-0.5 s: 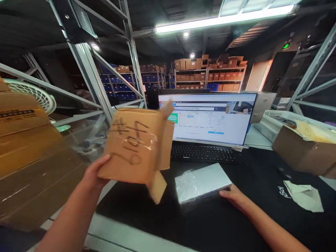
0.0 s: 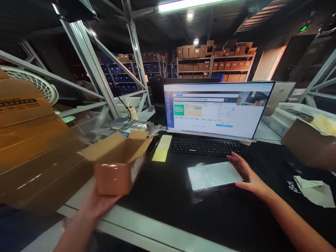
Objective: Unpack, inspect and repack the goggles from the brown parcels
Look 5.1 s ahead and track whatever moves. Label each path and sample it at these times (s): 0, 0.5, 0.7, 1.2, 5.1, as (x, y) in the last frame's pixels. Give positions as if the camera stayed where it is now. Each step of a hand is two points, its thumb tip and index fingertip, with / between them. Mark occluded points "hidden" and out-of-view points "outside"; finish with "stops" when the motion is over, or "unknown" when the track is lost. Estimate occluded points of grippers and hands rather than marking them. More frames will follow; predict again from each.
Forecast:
brown cardboard parcel box: (119, 165) (99, 173) (104, 166) stops
clear plastic wrapper: (207, 178) (202, 181) (200, 182) (195, 175) (100, 155)
printed goggles box sleeve: (214, 176) (207, 178) (206, 180) (203, 174) (202, 170)
left hand: (104, 176)/(113, 174) (98, 203)/(65, 204) (157, 212)/(142, 189) (182, 185)/(183, 188) (195, 181)/(193, 159)
right hand: (233, 182)/(231, 155) (221, 191)/(203, 165) (219, 191)/(204, 164) (214, 190)/(206, 163) (210, 190)/(206, 158)

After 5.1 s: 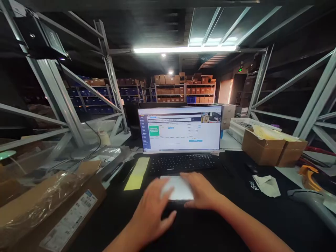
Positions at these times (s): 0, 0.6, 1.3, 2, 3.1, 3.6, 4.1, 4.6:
printed goggles box sleeve: (177, 188) (177, 188) (170, 185) (165, 183) (173, 186) (131, 174) (145, 184) (142, 179)
white inner box tray: hidden hidden hidden hidden (205, 186) (197, 181) (201, 174) (200, 205)
left hand: (170, 202)/(167, 179) (166, 210)/(157, 176) (157, 202)/(149, 173) (146, 180)/(149, 182) (147, 189)/(148, 171) (114, 179)/(114, 160) (141, 194)/(134, 166) (144, 181)/(138, 173)
right hand: (186, 209)/(181, 175) (191, 203)/(185, 172) (189, 178)/(185, 177) (190, 180)/(189, 174) (208, 199)/(195, 168) (215, 192)/(204, 168) (213, 182)/(207, 160) (224, 220)/(210, 224)

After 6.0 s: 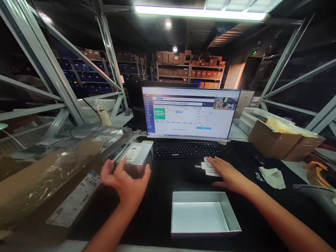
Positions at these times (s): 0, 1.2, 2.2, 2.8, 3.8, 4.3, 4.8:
white inner box tray: (204, 213) (205, 208) (203, 201) (187, 164) (175, 169) stops
white paper leaflet: (211, 167) (209, 176) (198, 206) hidden hidden hidden hidden
black zippered goggles case: (201, 170) (201, 170) (202, 169) (207, 157) (194, 190) (197, 191) (200, 162)
left hand: (146, 167)/(128, 161) (181, 228)/(184, 207) (183, 222)/(180, 210) (177, 173)/(178, 166) (188, 210)/(184, 169) (195, 211)/(187, 169) (202, 171)/(190, 149)
right hand: (217, 182)/(207, 160) (208, 182)/(207, 172) (213, 178)/(208, 155) (221, 163)/(222, 161) (215, 191)/(208, 187) (215, 183)/(209, 183) (213, 201)/(201, 197)

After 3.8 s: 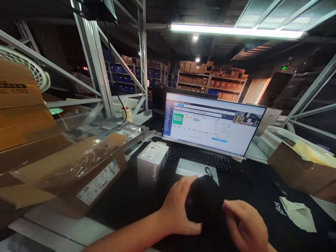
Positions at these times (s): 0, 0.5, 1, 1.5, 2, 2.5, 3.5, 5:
black zippered goggles case: (206, 202) (208, 204) (216, 174) (204, 173) (201, 199) (204, 222) (228, 214) (228, 214)
grey drawstring pouch: hidden hidden hidden hidden (197, 190) (201, 199) (219, 186) (214, 191)
left hand: (196, 221)/(198, 177) (203, 225)/(200, 178) (218, 183)/(206, 159) (191, 157)/(199, 159) (195, 209)/(194, 192) (199, 233)/(199, 225) (212, 220)/(212, 186) (199, 199)/(206, 202)
right hand: (229, 209)/(222, 202) (229, 200)/(222, 198) (224, 218)/(211, 211) (222, 205)/(214, 207) (211, 198)/(207, 180) (214, 207)/(210, 199) (233, 180)/(230, 178) (224, 203)/(227, 203)

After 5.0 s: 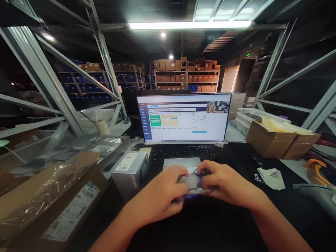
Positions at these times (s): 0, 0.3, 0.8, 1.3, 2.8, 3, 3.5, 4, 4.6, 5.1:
grey drawstring pouch: (192, 184) (191, 179) (190, 175) (186, 173) (200, 187) (210, 166) (206, 166) (153, 193) (174, 195) (156, 194)
red-framed goggles: hidden hidden hidden hidden hidden hidden hidden (225, 151) (215, 163) (198, 157)
white protective strip: hidden hidden hidden hidden hidden hidden hidden hidden (219, 156) (207, 156)
left hand: (179, 196)/(185, 197) (173, 179)/(183, 181) (173, 186)/(181, 193) (181, 179)/(191, 171) (212, 220)/(211, 205) (205, 226)/(184, 161) (182, 163)/(183, 164) (143, 204)/(137, 187) (176, 197)/(174, 175) (201, 168)/(198, 167)
right hand: (204, 192)/(206, 192) (206, 193)/(201, 184) (210, 170)/(207, 173) (203, 174)/(200, 179) (207, 184)/(200, 180) (217, 162)/(213, 157) (210, 161)/(207, 156) (233, 142)/(229, 139) (222, 150)/(214, 148) (202, 161)/(199, 161)

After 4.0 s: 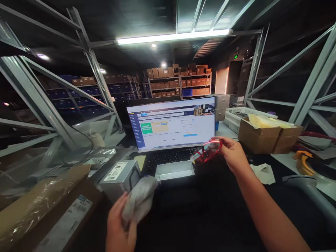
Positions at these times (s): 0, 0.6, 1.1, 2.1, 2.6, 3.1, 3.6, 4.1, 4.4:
grey drawstring pouch: (140, 200) (154, 199) (129, 198) stops
red-framed goggles: (207, 152) (197, 164) (183, 160) (179, 166) (150, 149) (152, 151) (150, 149) (191, 158) (182, 167)
white protective strip: hidden (197, 157) (189, 158) (181, 173) (195, 156) (189, 191) (197, 189) stops
left hand: (133, 212)/(127, 196) (164, 202)/(161, 180) (185, 170)/(183, 170) (180, 171)/(179, 174) (145, 153)/(149, 157) (152, 152)/(156, 157) (149, 151)/(155, 154) (181, 176)/(183, 175) (178, 176)/(175, 153)
right hand: (212, 143)/(211, 140) (202, 151)/(196, 150) (185, 163)/(184, 164) (190, 172)/(185, 174) (196, 161)/(198, 159) (191, 195)/(185, 193) (193, 167)/(187, 157) (207, 148)/(203, 148) (199, 154)/(196, 156)

